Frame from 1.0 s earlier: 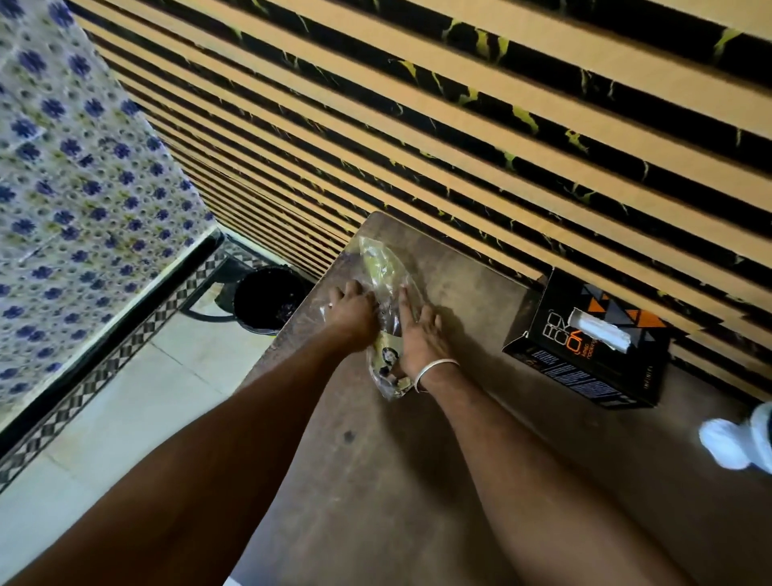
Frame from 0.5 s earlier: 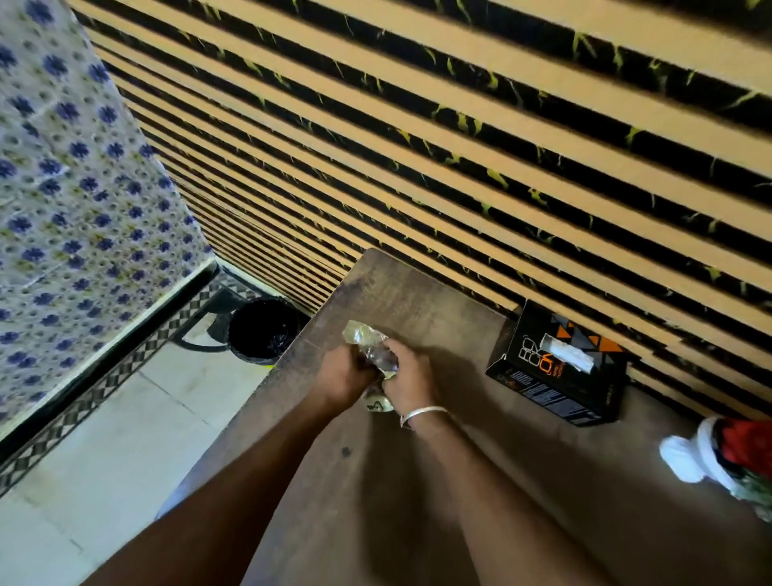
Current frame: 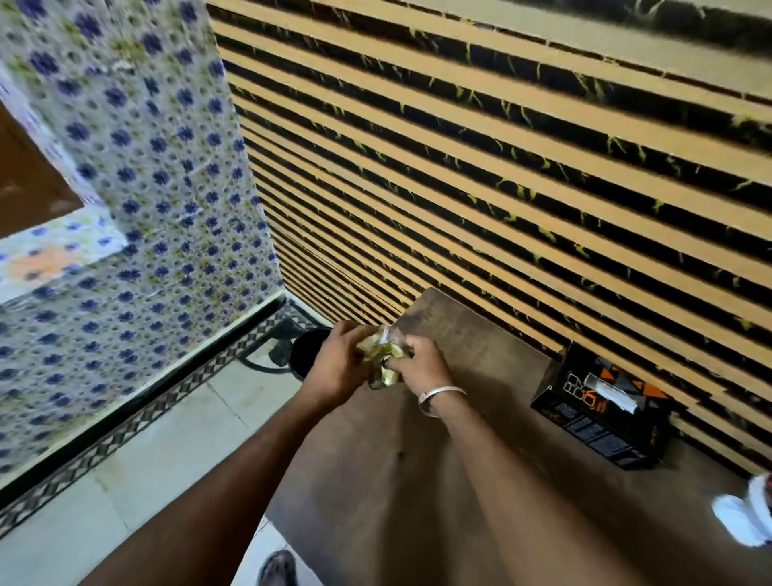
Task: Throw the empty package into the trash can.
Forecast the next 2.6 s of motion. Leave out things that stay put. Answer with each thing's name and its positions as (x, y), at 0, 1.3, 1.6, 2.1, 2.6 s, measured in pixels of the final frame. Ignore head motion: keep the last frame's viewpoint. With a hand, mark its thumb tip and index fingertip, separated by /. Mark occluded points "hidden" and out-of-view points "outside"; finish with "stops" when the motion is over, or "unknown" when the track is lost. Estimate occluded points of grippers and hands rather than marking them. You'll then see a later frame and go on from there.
clear and yellow plastic package: (385, 355) (282, 296) (298, 327) (313, 354) (316, 359)
left hand: (379, 369)/(380, 331) (272, 288)/(270, 290) (288, 328)/(293, 328) (306, 350)/(310, 354) (304, 351)/(307, 352)
right hand: (384, 365)/(385, 355) (287, 312)/(286, 304) (299, 336)/(302, 328) (317, 358)/(319, 360) (322, 359)/(330, 360)

